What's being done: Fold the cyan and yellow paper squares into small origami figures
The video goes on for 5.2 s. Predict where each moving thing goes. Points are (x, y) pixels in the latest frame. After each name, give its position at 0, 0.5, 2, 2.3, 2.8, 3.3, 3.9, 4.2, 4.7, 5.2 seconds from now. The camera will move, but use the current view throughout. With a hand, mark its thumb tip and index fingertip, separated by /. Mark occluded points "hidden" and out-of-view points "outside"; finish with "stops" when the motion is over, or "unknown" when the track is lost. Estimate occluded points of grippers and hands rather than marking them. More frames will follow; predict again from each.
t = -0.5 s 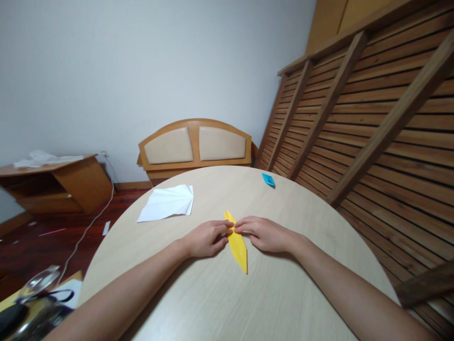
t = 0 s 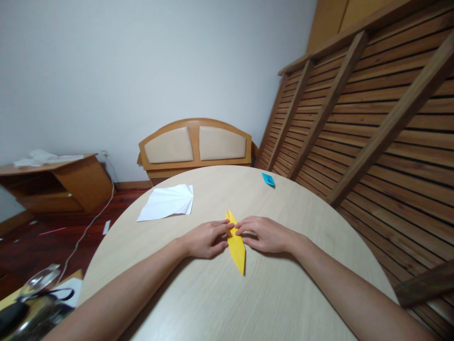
yellow origami paper: (236, 242) (235, 241) (236, 239) (237, 241) (237, 242) (238, 237) (234, 225) (236, 237) (237, 234) (236, 225)
left hand: (226, 246)/(237, 230) (225, 242)/(233, 238) (229, 230)/(224, 234) (229, 230)/(227, 228) (228, 231)/(230, 216) (226, 237)/(239, 222) (223, 225)/(234, 217) (221, 227)/(238, 220) (221, 231)/(238, 227) (229, 226)/(230, 220)
right hand: (243, 241)/(235, 238) (244, 234)/(235, 236) (235, 222)/(237, 229) (238, 222)/(238, 223) (235, 235)/(226, 221) (235, 227)/(229, 228) (239, 229)/(229, 222) (241, 226)/(233, 223) (245, 225)/(235, 227) (238, 222)/(232, 219)

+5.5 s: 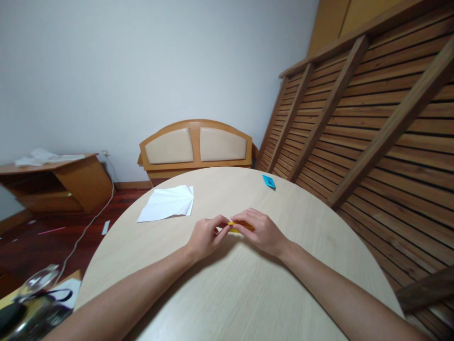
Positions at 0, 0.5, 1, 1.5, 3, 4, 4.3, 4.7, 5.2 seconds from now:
yellow origami paper: (236, 226) (232, 231) (235, 211) (235, 214) (229, 210) stops
left hand: (228, 226)/(230, 228) (235, 235)/(233, 237) (232, 220)/(227, 226) (237, 228)/(236, 234) (232, 220)/(231, 229) (234, 226)/(229, 227) (234, 229)/(232, 229) (235, 228)/(234, 227) (232, 225)/(232, 224)
right hand: (235, 227)/(229, 223) (232, 233)/(234, 233) (235, 219)/(240, 198) (230, 220)/(225, 215) (235, 216)/(239, 207) (233, 220)/(229, 220) (230, 224)/(230, 220) (231, 223)/(230, 223) (233, 220)/(231, 222)

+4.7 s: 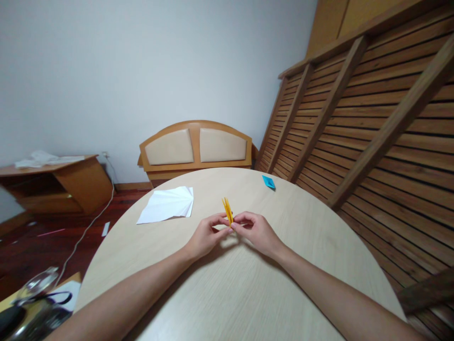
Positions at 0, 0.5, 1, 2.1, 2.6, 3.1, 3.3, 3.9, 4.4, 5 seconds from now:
yellow origami paper: (228, 212) (229, 213) (230, 215) (234, 231) (236, 235) (231, 220) stops
left hand: (235, 229)/(234, 229) (232, 226)/(231, 225) (229, 223)/(224, 218) (237, 238)/(229, 237) (238, 243)/(229, 240) (235, 229)/(228, 230) (232, 221)/(229, 226) (230, 221)/(223, 217) (227, 223)/(230, 221) (227, 223)/(230, 222)
right hand: (230, 225)/(230, 224) (233, 222)/(230, 224) (235, 220)/(237, 211) (228, 229)/(229, 230) (234, 217)/(231, 224) (232, 224)/(232, 214) (232, 226)/(236, 218) (234, 223)/(237, 217) (237, 223)/(235, 223) (233, 223)/(238, 218)

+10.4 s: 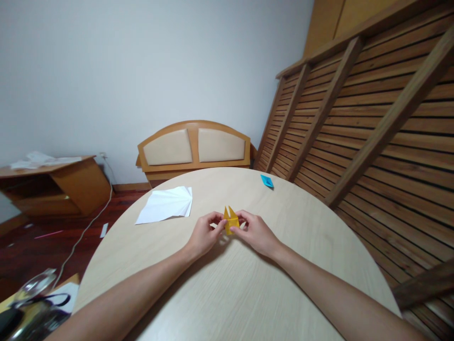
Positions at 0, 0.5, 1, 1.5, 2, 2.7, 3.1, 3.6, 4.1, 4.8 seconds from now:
yellow origami paper: (231, 222) (231, 221) (232, 223) (232, 229) (232, 230) (233, 231) (233, 234) (233, 229) (230, 229) (230, 226)
left hand: (228, 219)/(228, 222) (228, 219)/(226, 223) (230, 224)/(232, 223) (222, 221)/(228, 210) (223, 220)/(225, 215) (223, 220)/(226, 215) (225, 223)/(226, 221) (226, 223)/(226, 223) (224, 218)/(223, 219) (230, 226)/(229, 226)
right hand: (231, 227)/(228, 220) (229, 229)/(228, 222) (235, 220)/(231, 217) (233, 223)/(229, 219) (233, 224)/(228, 218) (233, 225)/(229, 220) (234, 228)/(228, 222) (234, 224)/(229, 219) (233, 226)/(228, 223) (236, 218)/(231, 211)

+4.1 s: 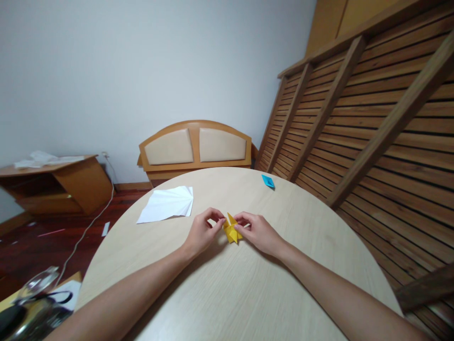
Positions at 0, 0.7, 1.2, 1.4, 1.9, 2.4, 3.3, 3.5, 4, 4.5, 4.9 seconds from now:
yellow origami paper: (231, 229) (231, 226) (234, 232) (233, 231) (235, 231) (232, 226) (232, 228) (230, 223) (231, 223) (232, 224) (247, 207)
left hand: (225, 218)/(224, 219) (231, 226)/(230, 227) (234, 231)/(233, 234) (233, 230)/(234, 230) (235, 231)/(234, 231) (231, 226)/(231, 226) (231, 226)/(230, 229) (230, 223)/(229, 225) (229, 219)/(232, 225) (229, 222)/(232, 221) (227, 232)/(231, 224)
right hand: (234, 226)/(229, 223) (237, 218)/(232, 212) (244, 221)/(234, 217) (244, 220)/(237, 219) (244, 218)/(242, 219) (241, 219)/(241, 220) (240, 216)/(238, 218) (238, 218)/(237, 218) (237, 226)/(235, 226) (238, 223)/(236, 225) (253, 210)/(253, 212)

